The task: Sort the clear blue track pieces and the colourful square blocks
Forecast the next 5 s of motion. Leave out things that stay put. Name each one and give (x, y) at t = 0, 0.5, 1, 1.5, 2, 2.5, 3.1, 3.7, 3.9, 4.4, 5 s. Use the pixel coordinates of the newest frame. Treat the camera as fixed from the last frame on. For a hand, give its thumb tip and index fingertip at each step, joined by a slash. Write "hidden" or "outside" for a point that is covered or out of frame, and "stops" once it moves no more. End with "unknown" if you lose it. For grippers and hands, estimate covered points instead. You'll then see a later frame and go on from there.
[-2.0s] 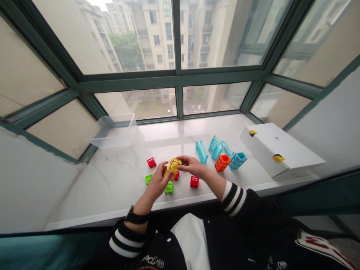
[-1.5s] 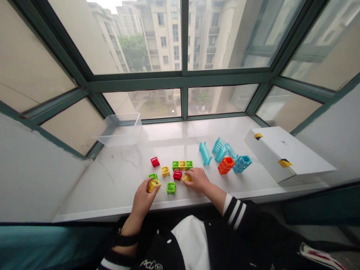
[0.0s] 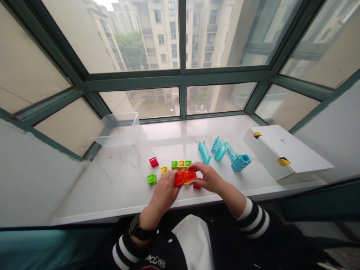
yellow square block: (185, 178) (185, 178) (185, 178) (185, 178) (185, 178) (185, 178) (185, 178) (185, 178) (184, 177) (181, 176) (176, 178)
red square block: (197, 185) (197, 185) (197, 185) (197, 185) (197, 185) (197, 185) (197, 185) (195, 179) (192, 180) (185, 177) (181, 177)
orange square block: (179, 178) (163, 180) (163, 181) (163, 181) (163, 181) (163, 181) hidden hidden hidden (163, 181) (160, 183)
orange square block: (190, 175) (192, 170) (174, 164) (166, 162) stops
blue square block: (236, 167) (236, 167) (236, 167) (236, 167) (235, 167) (219, 169) (168, 171) (168, 170) (168, 168) (167, 165) (161, 165)
blue square block: (240, 163) (240, 163) (240, 163) (240, 163) (233, 164) (226, 165) (194, 169) (182, 173) (179, 175) (170, 178) (170, 178)
blue square block: (245, 160) (245, 160) (245, 160) (245, 160) (242, 158) (234, 162) (200, 167) (192, 172) (190, 172) hidden hidden
left hand: (181, 182)/(179, 172) (163, 177)/(161, 174) (155, 181)/(156, 183) (151, 170)/(153, 171) (157, 166)/(159, 164) (165, 174)/(166, 164) (170, 173)/(167, 164) (171, 170)/(171, 167) (181, 178)/(182, 174) (162, 167)/(161, 162) (159, 168)/(159, 163)
right hand: (189, 183)/(188, 169) (190, 174)/(191, 167) (174, 168)/(175, 161) (168, 163)/(168, 158) (235, 153)/(234, 149) (228, 165)/(228, 157) (195, 173)/(196, 162) (191, 177)/(190, 168) (187, 179)/(188, 169) (180, 179)/(181, 166) (176, 177)/(178, 167)

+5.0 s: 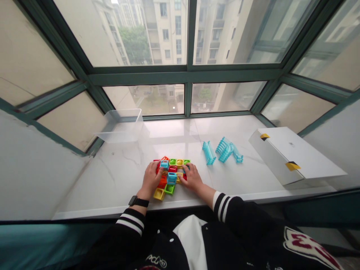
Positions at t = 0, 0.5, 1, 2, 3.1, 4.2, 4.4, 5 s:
yellow square block: (159, 194) (147, 194) (135, 195) (118, 199) stops
yellow square block: (179, 178) (169, 179) (159, 182) hidden (139, 182) stops
red square block: (156, 162) (146, 166) (139, 165) (120, 167) stops
red square block: (173, 170) (173, 170) (153, 173) (135, 173) stops
red square block: (184, 177) (175, 181) (166, 185) hidden (148, 183) stops
green square block: hidden (142, 180) (131, 180) (113, 183) stops
green square block: (169, 189) (160, 191) (149, 191) (130, 191) stops
green square block: (173, 162) (173, 162) (154, 165) (138, 165) stops
yellow square block: (180, 162) (180, 162) (161, 167) hidden (145, 166) stops
green square block: (187, 162) (177, 163) (169, 168) (154, 167) stops
orange square block: (163, 182) (151, 183) (138, 184) (120, 188) stops
orange square block: (165, 159) (165, 159) (147, 162) (131, 163) stops
blue square block: (164, 164) (155, 167) (145, 168) (126, 170) stops
blue square block: (172, 178) (161, 180) (151, 180) (129, 181) stops
blue square block: hidden hidden (168, 176) (155, 175) (150, 175) stops
clear blue straight track piece: (208, 153) (208, 153) (208, 153) (207, 150) (184, 177) (180, 175) (180, 175) (180, 181)
clear blue straight track piece: hidden hidden hidden hidden (194, 168) (192, 173) (193, 173) (195, 180)
left hand: (162, 167)/(162, 162) (162, 192)/(158, 181) (160, 186)/(160, 176) (156, 173)/(156, 165) (182, 183)/(181, 169) (175, 178)/(176, 167) (175, 176)/(175, 167) (213, 147)/(212, 150)
right hand: (179, 176)/(181, 166) (171, 177)/(173, 166) (175, 180)/(172, 168) (204, 156)/(210, 143) (195, 177)/(195, 163) (195, 179)/(194, 174) (197, 179)/(196, 172) unknown

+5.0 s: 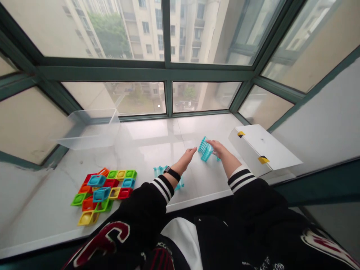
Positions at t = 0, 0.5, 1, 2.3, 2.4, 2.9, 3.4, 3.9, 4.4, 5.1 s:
bunch of clear blue curved tracks: (202, 149) (200, 149) (164, 172) (169, 177) (169, 177) (168, 177) (165, 176) (167, 176) (167, 176) (171, 175)
clear blue curved track piece: (216, 152) (216, 152) (216, 152) (216, 152) (216, 152) (216, 152) (216, 152) (216, 152) (216, 152) (207, 151)
left hand: (195, 148)/(195, 150) (201, 147)/(202, 147) (161, 175)/(162, 173) (165, 176)/(162, 178) (168, 178)/(163, 177) (165, 177)/(162, 175) (161, 175)/(156, 174) (159, 173)/(156, 172) (158, 173)/(153, 169) (167, 175)/(164, 165)

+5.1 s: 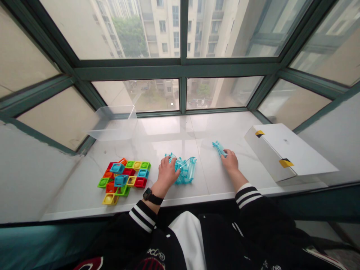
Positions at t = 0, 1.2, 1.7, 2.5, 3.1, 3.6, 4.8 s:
clear blue curved track piece: (220, 149) (186, 162) (187, 150) hidden hidden hidden hidden
right hand: (223, 155)/(223, 151) (180, 165)/(180, 164) (193, 159)/(192, 156) (182, 169)/(182, 163) stops

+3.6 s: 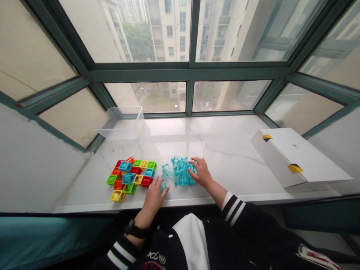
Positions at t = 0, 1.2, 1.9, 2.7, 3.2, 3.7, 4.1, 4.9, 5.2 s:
left hand: (166, 187)/(165, 180) (178, 173)/(177, 163) (168, 172)/(168, 168) (168, 171)/(169, 165) (162, 182)/(160, 171) (164, 179)/(163, 170) (170, 174)/(168, 165) (177, 176)/(177, 166) (177, 176)/(177, 166)
right hand: (189, 169)/(188, 163) (188, 169)/(189, 163) (180, 172)/(181, 166) (188, 169)/(188, 161) (208, 179)/(206, 176) (207, 177)/(204, 173) (190, 168)/(192, 158) (196, 169)/(196, 161) (196, 169)/(196, 161)

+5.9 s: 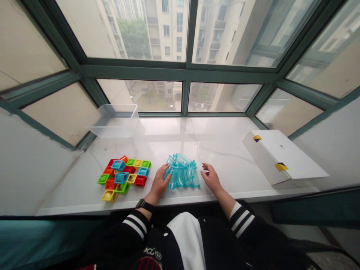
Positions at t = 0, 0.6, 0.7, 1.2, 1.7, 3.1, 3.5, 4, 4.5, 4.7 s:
clear blue curved track piece: hidden (184, 159) (185, 159) (187, 152) (200, 149) (230, 156) stops
left hand: (170, 175)/(170, 166) (177, 177)/(176, 164) (180, 177)/(180, 164) (181, 177)/(181, 164) (169, 179)/(170, 168) (159, 183)/(158, 174) stops
right hand: (202, 171)/(202, 164) (190, 164)/(189, 162) (190, 163)/(189, 163) (194, 156)/(193, 158) (210, 157)/(208, 157) (230, 164)/(236, 160) (230, 164)/(236, 160) (230, 164)/(235, 160) (222, 168)/(222, 165) (203, 169)/(202, 165)

